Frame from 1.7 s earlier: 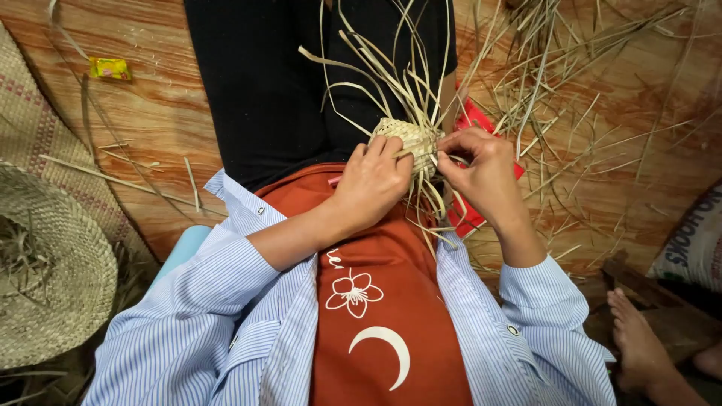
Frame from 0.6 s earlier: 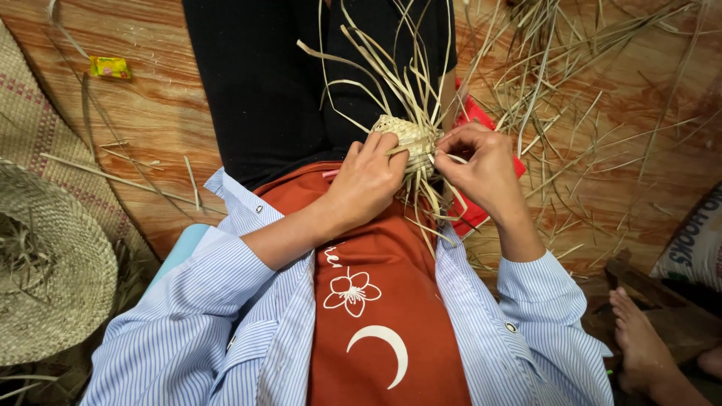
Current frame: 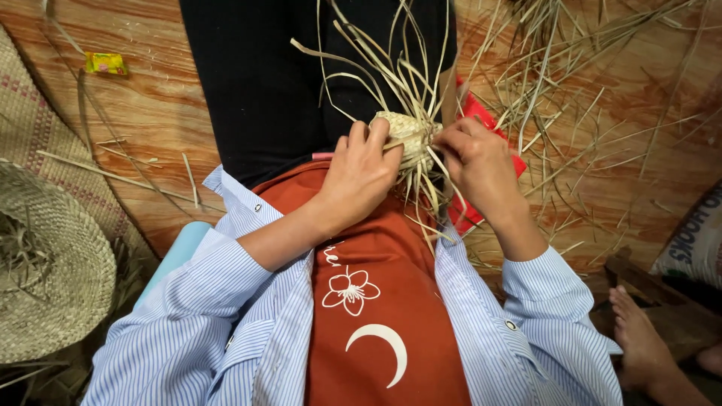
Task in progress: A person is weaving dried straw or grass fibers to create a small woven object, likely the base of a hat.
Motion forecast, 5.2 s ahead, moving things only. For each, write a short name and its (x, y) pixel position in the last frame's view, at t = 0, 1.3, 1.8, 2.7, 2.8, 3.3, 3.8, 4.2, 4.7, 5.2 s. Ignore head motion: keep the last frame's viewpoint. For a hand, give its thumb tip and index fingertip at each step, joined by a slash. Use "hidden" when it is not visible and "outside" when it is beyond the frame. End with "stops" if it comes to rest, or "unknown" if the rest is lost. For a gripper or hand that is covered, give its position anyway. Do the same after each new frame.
small woven straw piece with loose strands: (406, 138) (409, 143) (410, 142) (411, 143) (411, 143) (412, 139) (418, 141) (422, 138) (417, 134) (428, 146)
left hand: (389, 155)/(389, 152) (401, 144)/(390, 113) (399, 143)/(388, 114) (400, 140)/(390, 116) (401, 141)/(391, 114) (403, 139)/(390, 116) (407, 138)/(390, 114) (413, 144)/(400, 106) (424, 200)/(420, 175) (449, 147)/(442, 133)
right hand: (444, 148)/(438, 146) (440, 145)/(436, 143) (439, 145)/(440, 142) (435, 143)/(438, 142) (433, 142)/(436, 141) (421, 157)/(424, 137) (445, 158)/(437, 160) (454, 132)/(457, 136) (449, 132)/(463, 131) (431, 139)/(448, 129)

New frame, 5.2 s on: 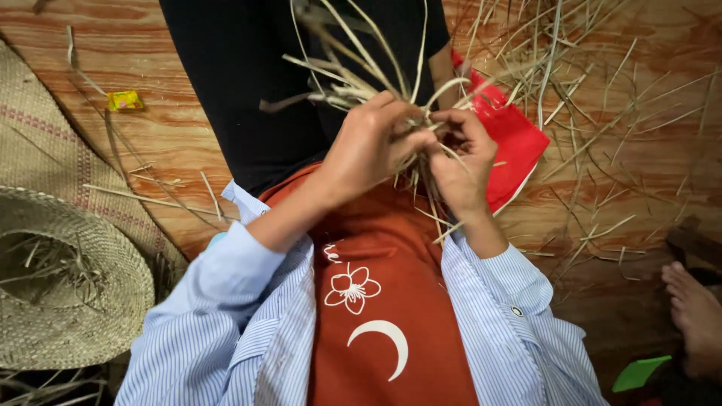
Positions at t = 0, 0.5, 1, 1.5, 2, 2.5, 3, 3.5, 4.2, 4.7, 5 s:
small woven straw piece with loose strands: (412, 138) (405, 153) (402, 155) (403, 155) (399, 156) (430, 100) (423, 89) (420, 86) (417, 83) stops
left hand: (429, 137)/(420, 123) (413, 138)/(415, 129) (409, 135)/(404, 129) (405, 138)/(402, 135) (403, 132)/(403, 131) (420, 116)/(428, 90) (414, 116)/(423, 101) (415, 116)/(421, 111) (423, 116)/(421, 112) (393, 107)/(395, 95) (422, 111)/(414, 49)
right hand: (418, 130)/(433, 117) (420, 153)/(436, 99) (427, 148)/(420, 102) (423, 139)/(423, 98) (423, 148)/(421, 120) (452, 96)/(462, 76) (454, 83)/(462, 71) (454, 82)/(460, 72) (452, 78)/(464, 73) (451, 74)/(455, 73) (444, 81)/(452, 78)

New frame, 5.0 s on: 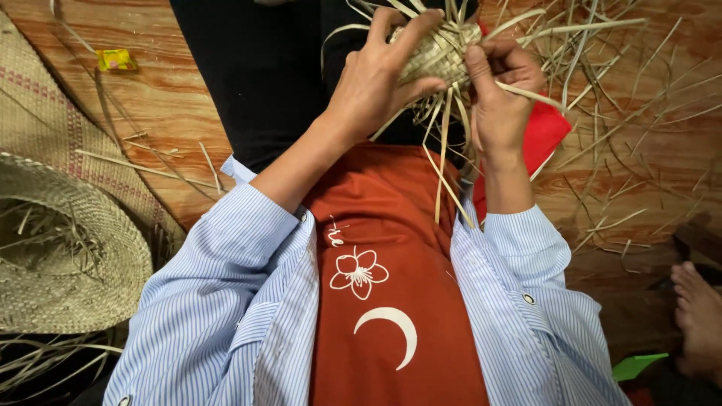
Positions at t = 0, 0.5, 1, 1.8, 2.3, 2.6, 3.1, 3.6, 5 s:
small woven straw piece with loose strands: (438, 52) (439, 50) (440, 47) (439, 41) (461, 73) (465, 76) (456, 71) (447, 70) (436, 98)
thin pink-handled tool: hidden hidden hidden hidden (353, 85) (365, 82) (374, 93) (374, 141) (453, 180)
left hand: (441, 87)/(437, 15) (437, 64)/(426, 13) (436, 61)/(426, 12) (434, 55)/(420, 11) (449, 84)/(456, 66) (457, 85)/(456, 72) (447, 124)/(454, 113) (439, 171)/(443, 173) (446, 193)/(442, 188)
right hand: (468, 53)/(477, 50) (471, 57)/(481, 52) (475, 46)/(478, 54) (458, 50)/(461, 50) (479, 65)/(514, 32) (474, 69)/(515, 33) (488, 79)/(538, 32) (484, 52)/(506, 20) (467, 92)/(474, 64)

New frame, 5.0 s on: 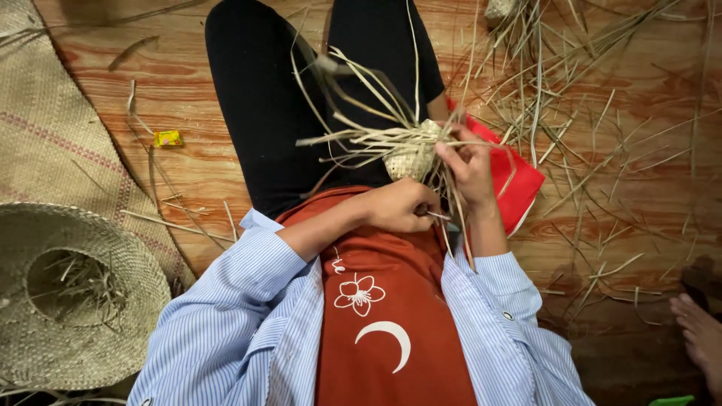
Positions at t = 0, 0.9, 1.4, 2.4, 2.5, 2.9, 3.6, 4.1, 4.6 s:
left hand: (428, 225)/(426, 223) (418, 240)/(413, 236) (420, 247)/(413, 247) (419, 256)/(421, 249) (417, 231)/(412, 229) (429, 157)/(420, 182) (422, 230)/(418, 229) (394, 142)/(401, 163) (426, 163)/(423, 162)
right hand: (436, 145)/(440, 124) (439, 129)/(447, 116) (437, 122)/(441, 111) (440, 141)/(434, 136) (440, 147)/(436, 140) (434, 157)/(428, 149) (445, 133)/(442, 132) (431, 156)/(439, 128) (451, 152)/(455, 152)

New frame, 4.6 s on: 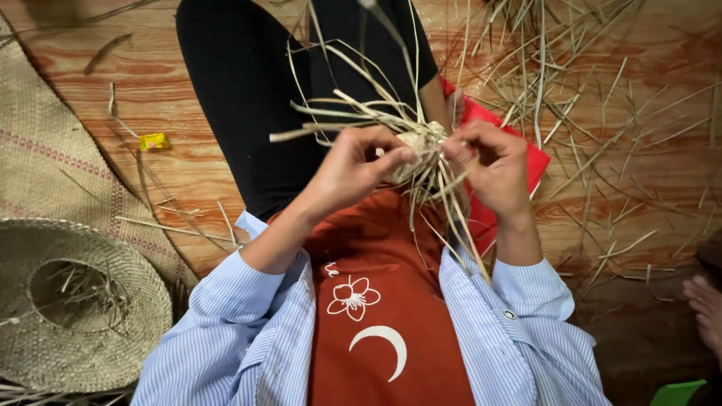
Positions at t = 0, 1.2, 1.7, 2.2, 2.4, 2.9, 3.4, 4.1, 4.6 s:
small woven straw piece with loose strands: (415, 151) (406, 145) (406, 124) (406, 119) (406, 119) (399, 120) (393, 119) (381, 122) (384, 129)
thin pink-handled tool: hidden hidden hidden hidden hidden hidden hidden (306, 130) (318, 149)
left hand: (416, 160)/(413, 160) (419, 167)/(413, 164) (404, 153)/(410, 146) (397, 152)/(404, 143) (408, 145)/(408, 146) (404, 139)/(401, 141) (404, 133)/(391, 135) (391, 129)/(382, 128) (391, 140)/(391, 143)
right hand: (444, 145)/(448, 144) (429, 143)/(437, 108) (441, 125)/(467, 100) (441, 125)/(465, 103) (440, 122)/(466, 110) (467, 106)/(462, 109) (515, 117)/(489, 111) (412, 141)/(416, 125) (438, 134)/(433, 138)

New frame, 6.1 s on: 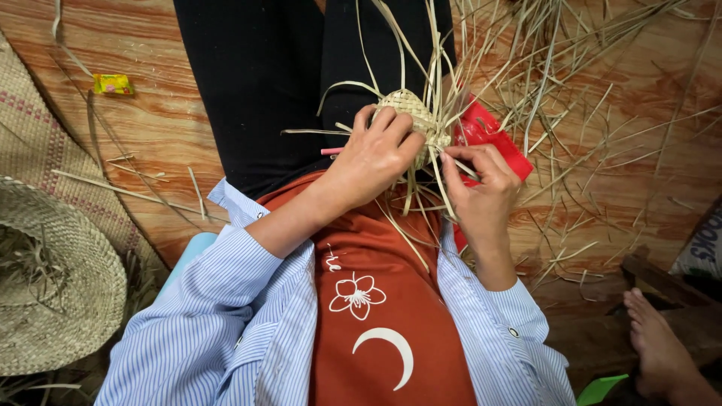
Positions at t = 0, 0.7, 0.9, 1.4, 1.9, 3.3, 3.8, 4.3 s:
thin pink-handled tool: (333, 151) (331, 150) (332, 150) (342, 180) (343, 178) (342, 175) stops

